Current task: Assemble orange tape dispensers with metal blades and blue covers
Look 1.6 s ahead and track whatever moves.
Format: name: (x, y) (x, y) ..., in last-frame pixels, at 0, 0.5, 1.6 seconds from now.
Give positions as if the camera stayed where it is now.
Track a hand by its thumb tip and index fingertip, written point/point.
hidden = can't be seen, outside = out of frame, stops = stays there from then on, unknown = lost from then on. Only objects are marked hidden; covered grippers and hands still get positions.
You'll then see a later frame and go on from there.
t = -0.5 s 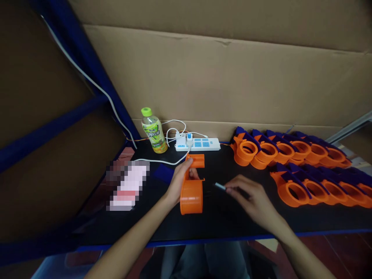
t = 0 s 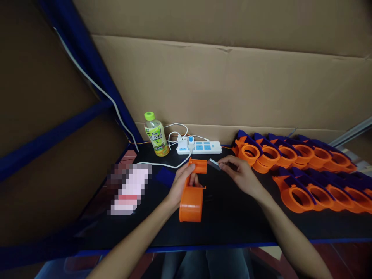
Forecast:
small metal blade: (214, 164) (214, 168) (197, 159)
right hand: (220, 165)/(217, 167) (219, 168)/(217, 171) (206, 197)/(207, 190)

